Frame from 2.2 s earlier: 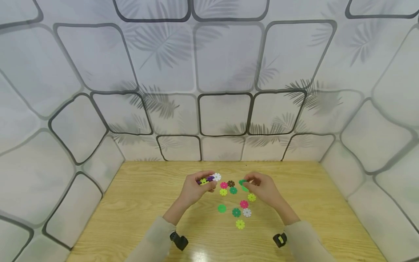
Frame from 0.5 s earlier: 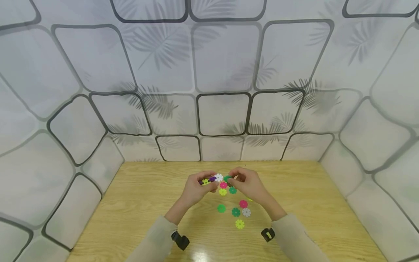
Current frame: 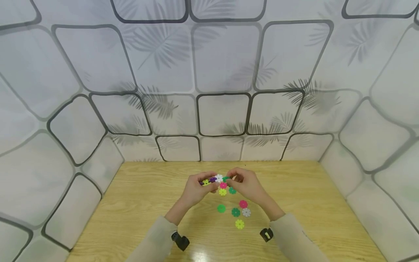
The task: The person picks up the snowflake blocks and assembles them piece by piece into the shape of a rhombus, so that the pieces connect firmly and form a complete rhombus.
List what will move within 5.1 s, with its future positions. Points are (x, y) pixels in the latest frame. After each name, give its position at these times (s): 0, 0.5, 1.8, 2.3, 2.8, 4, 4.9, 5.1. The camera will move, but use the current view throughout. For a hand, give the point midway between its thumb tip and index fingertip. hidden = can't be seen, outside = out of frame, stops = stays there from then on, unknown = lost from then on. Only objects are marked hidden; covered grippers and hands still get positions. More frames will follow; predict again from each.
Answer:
green snowflake block: (226, 178) (226, 178) (224, 177) (222, 176) (222, 174) stops
right hand: (226, 181) (225, 181) (226, 177) (235, 181) (241, 189) (244, 202) stops

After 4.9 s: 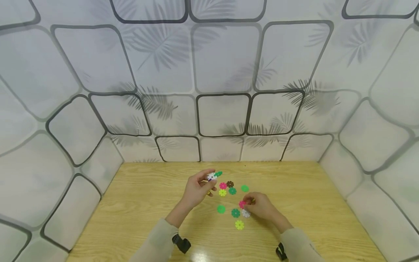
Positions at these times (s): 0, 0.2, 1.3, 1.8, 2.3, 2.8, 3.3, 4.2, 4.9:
pink snowflake block: (242, 205) (242, 205) (241, 190) (236, 183) (233, 178) (230, 176) (230, 174) (229, 175) (226, 178)
right hand: (243, 204) (244, 204) (243, 191) (237, 182) (233, 176) (231, 173) (231, 172) (230, 174) (227, 177)

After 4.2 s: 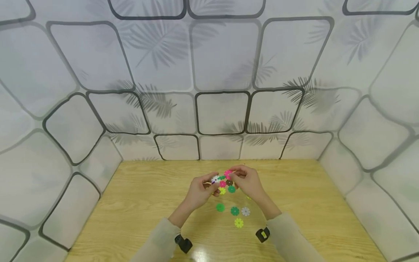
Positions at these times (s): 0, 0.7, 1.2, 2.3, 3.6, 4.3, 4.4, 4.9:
multicolored snowflake block chain: (215, 180) (213, 183) (211, 185) (208, 186) stops
green snowflake block: (222, 178) (220, 180) (217, 183) (214, 182) stops
pink snowflake block: (228, 174) (226, 177) (223, 179) stops
right hand: (229, 172) (226, 175) (224, 176) (232, 176) (250, 191) (251, 195) stops

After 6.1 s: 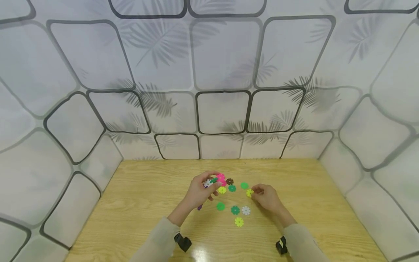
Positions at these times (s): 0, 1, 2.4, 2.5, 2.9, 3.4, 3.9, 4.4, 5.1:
yellow snowflake block: (249, 193) (242, 180) (232, 179) (231, 179) (231, 179) (230, 179) (229, 179) stops
right hand: (251, 192) (243, 180) (232, 178) (232, 178) (231, 179) (230, 179) (229, 179) (229, 180) (236, 187)

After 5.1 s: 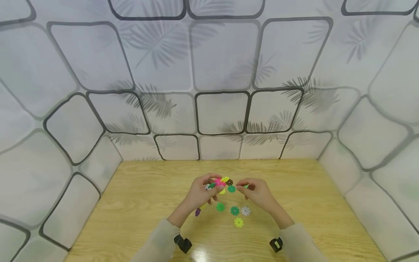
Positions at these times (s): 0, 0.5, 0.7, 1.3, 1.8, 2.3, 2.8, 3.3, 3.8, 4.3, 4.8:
white snowflake block: (245, 211) (245, 211) (245, 211) (245, 210) (244, 210) (245, 210) (245, 209) (243, 196) (241, 186) (237, 180) (234, 177)
right hand: (236, 187) (239, 197) (241, 200) (242, 208) (243, 209) (242, 209) (244, 207) (244, 195) (241, 183) (237, 178) (235, 175)

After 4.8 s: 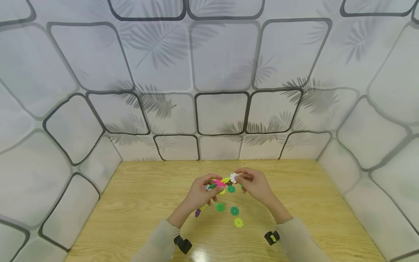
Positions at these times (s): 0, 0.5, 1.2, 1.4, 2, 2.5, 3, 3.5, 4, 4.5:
multicolored snowflake block chain: (208, 188) (209, 188) (209, 188) (209, 188) (211, 191) (218, 205) (220, 210) (220, 211) (219, 209) (216, 206)
green snowflake block: (213, 186) (213, 186) (214, 187) (213, 187) (216, 188) (219, 195) (223, 202) (223, 203) (221, 201) (217, 198)
pink snowflake block: (219, 183) (220, 182) (220, 184) (219, 183) (222, 185) (225, 193) (226, 196) (224, 196) (223, 194) (218, 190)
yellow snowflake block: (226, 180) (226, 180) (227, 182) (226, 181) (227, 182) (227, 186) (227, 189) (226, 189) (223, 187) (219, 183)
white snowflake block: (234, 178) (234, 177) (233, 178) (232, 178) (232, 177) (230, 180) (228, 181) (226, 181) (224, 179) (219, 176)
left hand: (223, 183) (224, 182) (224, 184) (224, 184) (226, 184) (226, 180) (228, 180) (227, 179) (224, 177) (219, 173)
right hand: (235, 175) (234, 175) (233, 176) (232, 176) (233, 174) (231, 176) (231, 178) (229, 178) (232, 177) (234, 191)

